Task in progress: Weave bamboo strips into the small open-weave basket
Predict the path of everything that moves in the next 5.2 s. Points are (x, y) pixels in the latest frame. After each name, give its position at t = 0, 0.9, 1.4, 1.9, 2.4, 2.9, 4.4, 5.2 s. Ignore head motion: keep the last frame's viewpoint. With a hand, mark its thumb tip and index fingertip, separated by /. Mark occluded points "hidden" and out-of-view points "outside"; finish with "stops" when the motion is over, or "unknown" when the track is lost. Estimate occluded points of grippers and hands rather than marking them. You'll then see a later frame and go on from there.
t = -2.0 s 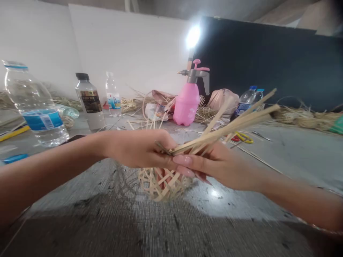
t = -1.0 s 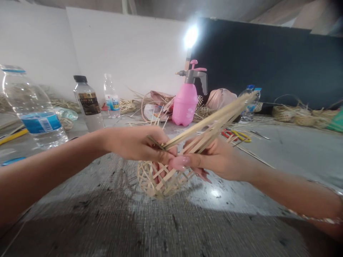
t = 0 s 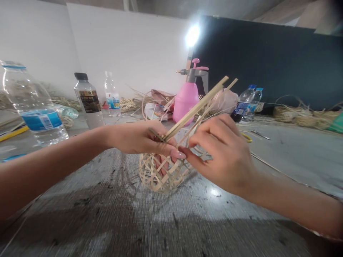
small open-weave bamboo basket: (165, 164) (166, 167) (166, 171) (167, 166) (171, 165) (172, 164) (177, 167) (175, 167)
left hand: (180, 157)/(173, 170) (178, 158)/(174, 169) (178, 159)/(171, 172) (173, 166)/(174, 170) (179, 164)/(163, 166) (182, 166)/(172, 168) (179, 158)/(180, 167) (178, 155)/(169, 164)
right hand: (183, 143)/(193, 150) (183, 166)/(188, 167) (176, 171)/(193, 172) (173, 160)/(180, 165) (176, 149)/(184, 158) (179, 147)/(183, 156) (181, 149)/(189, 159) (181, 153)/(181, 157)

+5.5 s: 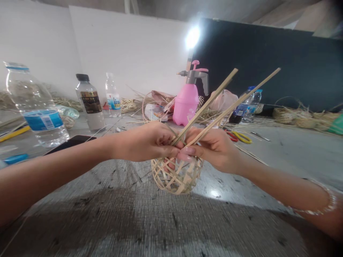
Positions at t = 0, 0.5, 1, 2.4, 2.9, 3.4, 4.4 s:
left hand: (185, 156)/(173, 163) (188, 155)/(174, 163) (170, 164)/(176, 168) (163, 165)/(177, 167) (168, 167)/(177, 166) (176, 164)/(178, 168) (184, 151)/(185, 153)
right hand: (182, 150)/(183, 157) (183, 145)/(187, 157) (183, 144)/(185, 157) (182, 144)/(185, 156) (182, 144)/(184, 155) (182, 142)/(185, 153) (186, 146)/(192, 161)

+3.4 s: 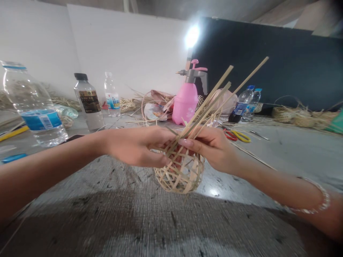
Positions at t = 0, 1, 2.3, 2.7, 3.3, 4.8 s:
left hand: (173, 163)/(175, 167) (180, 150)/(182, 152) (183, 147)/(177, 153) (182, 147)/(175, 155) (183, 145)/(176, 156) (185, 149)/(184, 147)
right hand: (179, 141)/(181, 152) (182, 145)/(188, 160) (188, 143)/(190, 157) (192, 158)/(188, 163) (181, 136)/(187, 153) (186, 132)/(191, 142)

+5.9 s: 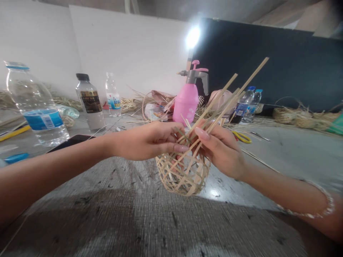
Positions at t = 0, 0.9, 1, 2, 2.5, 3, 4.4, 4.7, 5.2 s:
left hand: (187, 149)/(193, 147) (185, 152)/(188, 157) (184, 150)/(193, 155) (176, 152)/(183, 156) (179, 152)/(185, 155) (182, 152)/(185, 150) (186, 150)/(184, 154) (187, 146)/(180, 149) (188, 153)/(184, 155)
right hand: (196, 130)/(196, 146) (185, 151)/(185, 153) (185, 152)/(187, 155) (188, 152)/(192, 159) (179, 149)/(188, 153) (183, 146)/(183, 150) (184, 143)/(196, 156) (186, 141)/(189, 150) (183, 142)/(198, 155)

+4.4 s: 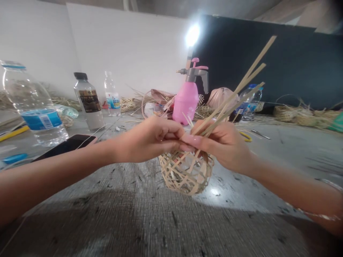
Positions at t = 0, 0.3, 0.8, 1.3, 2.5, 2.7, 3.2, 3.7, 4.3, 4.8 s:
small open-weave bamboo basket: (185, 165) (186, 162) (185, 164) (186, 165) (188, 160) (188, 159) (186, 162) (186, 157) stops
left hand: (185, 147)/(182, 152) (186, 144)/(178, 146) (187, 150)/(183, 153) (183, 147)/(177, 150) (193, 145)/(186, 147) (190, 142)/(189, 130) (193, 148)/(188, 152) (181, 140)/(171, 146) (179, 146)/(175, 136) (172, 141)/(180, 131)
right hand: (183, 140)/(195, 154) (185, 137)/(188, 147) (182, 139)/(197, 153) (194, 152)/(195, 160) (193, 133)/(197, 152) (190, 133)/(197, 154) (181, 132)/(189, 147) (183, 132)/(195, 143) (183, 134)/(192, 141) (181, 134)/(193, 143)

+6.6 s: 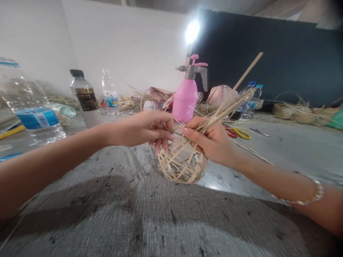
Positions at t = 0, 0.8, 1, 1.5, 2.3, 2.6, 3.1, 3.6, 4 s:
small open-weave bamboo basket: (182, 153) (183, 154) (183, 154) (181, 153) (187, 157) (186, 157) (180, 147) (175, 146) (168, 148)
left hand: (174, 138)/(168, 139) (178, 138)/(174, 141) (174, 140)/(175, 144) (175, 134)/(175, 141) (174, 140)/(176, 146) (179, 145)/(176, 154) (178, 132)/(175, 141) (167, 142)/(165, 153) (156, 150)/(156, 158)
right hand: (179, 131)/(186, 140) (181, 132)/(187, 140) (180, 133)/(186, 140) (179, 131)/(188, 140) (183, 131)/(191, 141) (181, 133)/(189, 143) (183, 121)/(185, 106) (178, 159)/(177, 127) (177, 162)/(171, 134)

